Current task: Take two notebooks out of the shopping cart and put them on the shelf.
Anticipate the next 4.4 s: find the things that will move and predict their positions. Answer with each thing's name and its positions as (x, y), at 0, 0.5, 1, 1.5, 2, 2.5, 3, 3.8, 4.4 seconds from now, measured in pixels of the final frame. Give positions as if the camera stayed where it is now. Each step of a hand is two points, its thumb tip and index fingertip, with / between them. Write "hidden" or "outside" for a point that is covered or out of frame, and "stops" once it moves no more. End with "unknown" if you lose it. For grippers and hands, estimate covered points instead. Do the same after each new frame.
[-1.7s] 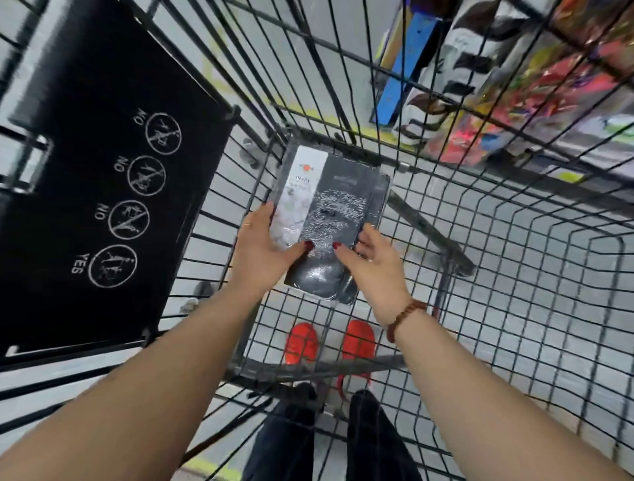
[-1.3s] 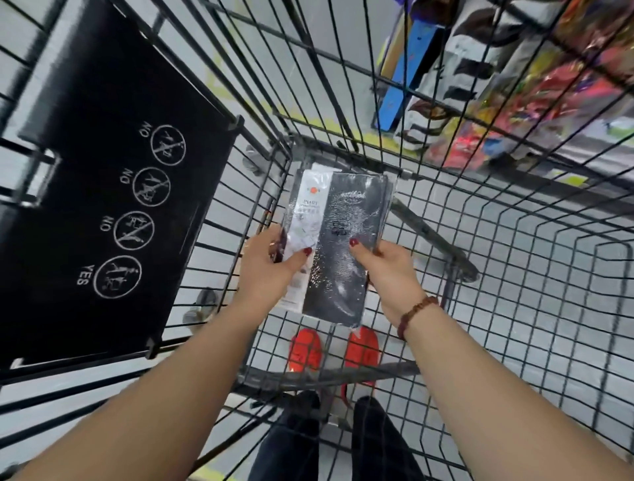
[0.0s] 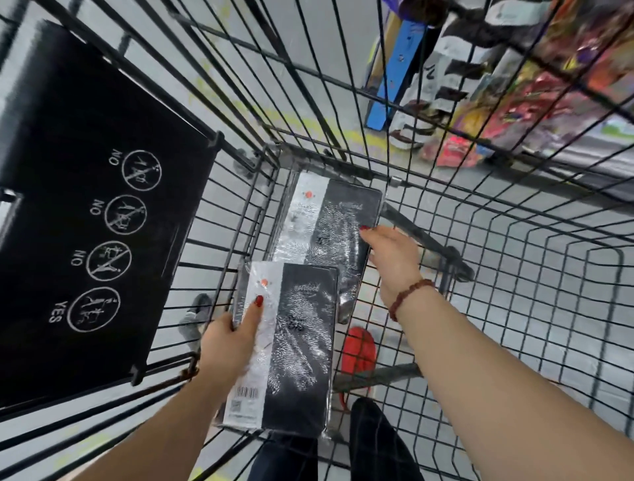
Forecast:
black wrapped notebook with white band: (282, 347) (282, 346) (285, 350) (298, 331) (326, 338) outside hidden outside outside
black wrapped notebook with white band: (325, 236) (324, 233) (321, 238) (382, 279) hidden hidden hidden hidden hidden
left hand: (260, 300)/(252, 328) (260, 299)/(249, 330) (262, 301)/(258, 328) (279, 283)/(261, 293) (295, 263)/(264, 258) unknown
right hand: (359, 232)/(359, 232) (356, 236)/(367, 234) (359, 247)/(357, 245) (403, 266)/(399, 264) outside unknown

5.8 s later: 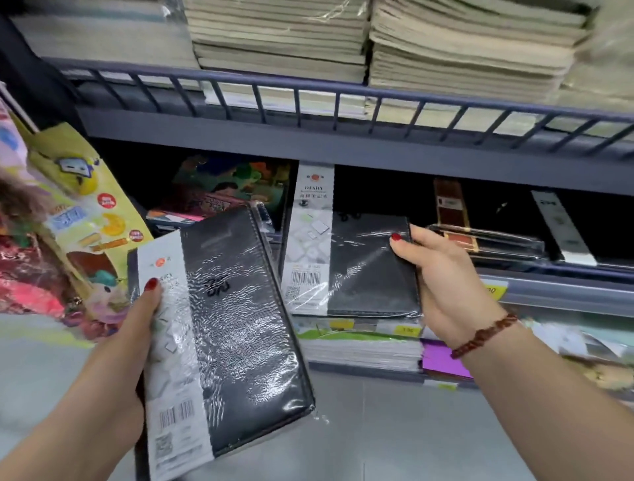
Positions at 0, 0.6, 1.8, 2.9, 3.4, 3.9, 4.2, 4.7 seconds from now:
black wrapped notebook with white band: (218, 347) (208, 347) (226, 354) (352, 231) (351, 202) (349, 186) stops
black wrapped notebook with white band: (350, 241) (347, 231) (345, 194) hidden hidden hidden hidden hidden
left hand: (159, 275)/(150, 276) (149, 293)/(144, 289) (165, 293)/(160, 296) (322, 332)/(295, 250) (305, 246)/(276, 200) (305, 214)/(281, 194) (310, 238)/(283, 221) (311, 233)/(291, 222)
right hand: (388, 243)/(382, 228) (351, 322)/(399, 213) (364, 226)/(383, 210) (377, 259)/(400, 224) (374, 256)/(410, 208) (365, 219)/(404, 178) (366, 247)/(403, 176) (368, 239)/(400, 173)

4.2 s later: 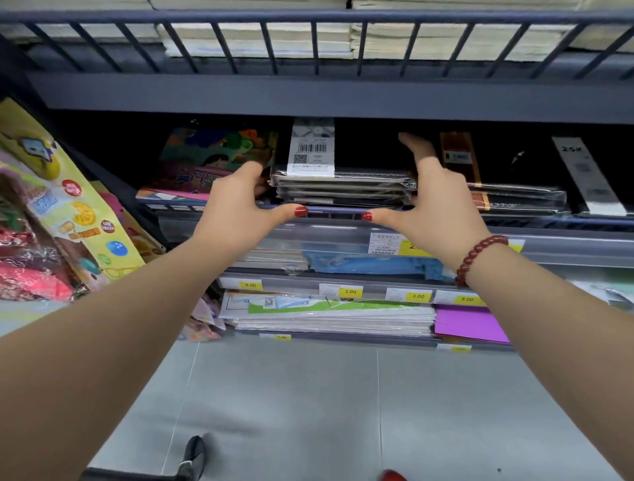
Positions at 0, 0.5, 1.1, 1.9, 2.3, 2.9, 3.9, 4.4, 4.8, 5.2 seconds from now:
left hand: (305, 206)/(276, 190) (306, 201)/(285, 190) (302, 161)/(263, 192) (315, 183)/(270, 197) (296, 162)/(275, 198) (396, 201)/(373, 168) (486, 208)/(439, 172) (484, 194)/(442, 161) (460, 195)/(436, 154) (467, 198)/(434, 163)
right hand: (366, 211)/(404, 130) (368, 202)/(400, 126) (376, 163)/(404, 185) (375, 189)/(419, 193) (389, 156)/(409, 190) (524, 206)/(543, 171) (531, 206)/(544, 140) (520, 197)/(532, 151) (514, 202)/(533, 153) (516, 196)/(534, 154)

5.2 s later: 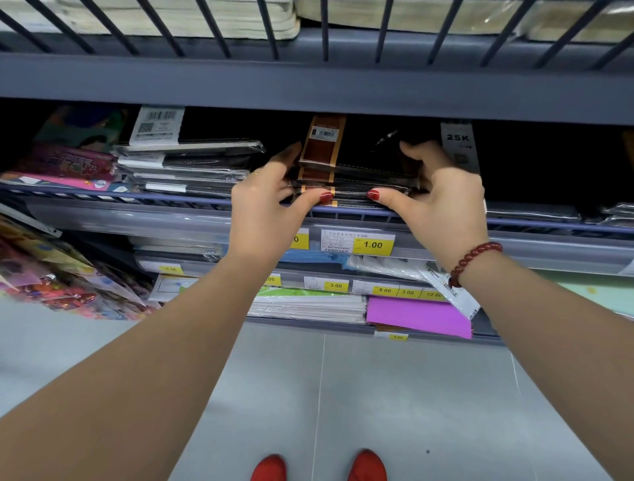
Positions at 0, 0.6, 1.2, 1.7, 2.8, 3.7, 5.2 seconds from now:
black wrapped notebook with white band: (195, 127) (195, 127) (195, 127) (195, 127) (201, 132) (205, 138) (205, 138)
left hand: (323, 189)/(295, 151) (323, 198)/(299, 167) (316, 192)/(297, 180) (264, 201)/(253, 171) (152, 159)/(136, 171) (390, 260)/(363, 199) (610, 219)/(593, 176)
right hand: (371, 189)/(400, 143) (377, 201)/(403, 144) (392, 182)/(401, 147) (357, 195)/(385, 151) (218, 168)/(242, 163) (484, 259)/(512, 229) outside

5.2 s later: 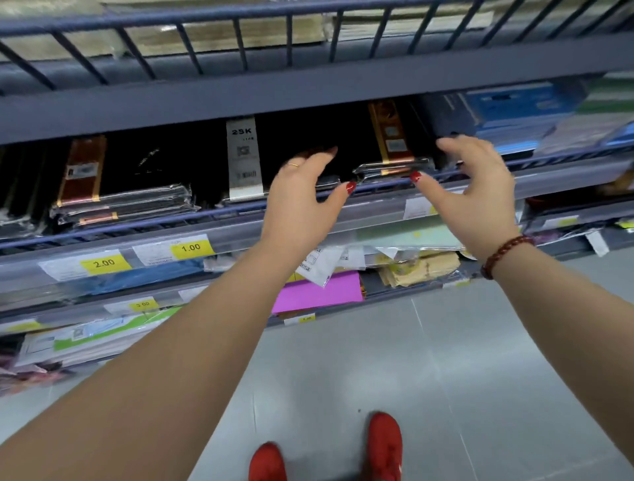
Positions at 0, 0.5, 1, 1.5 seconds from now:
left hand: (346, 179)/(333, 147) (373, 165)/(357, 154) (364, 173)/(352, 162) (374, 206)/(352, 163)
right hand: (415, 175)/(433, 144) (419, 158)/(420, 138) (416, 173)/(418, 148) (419, 192)/(418, 151)

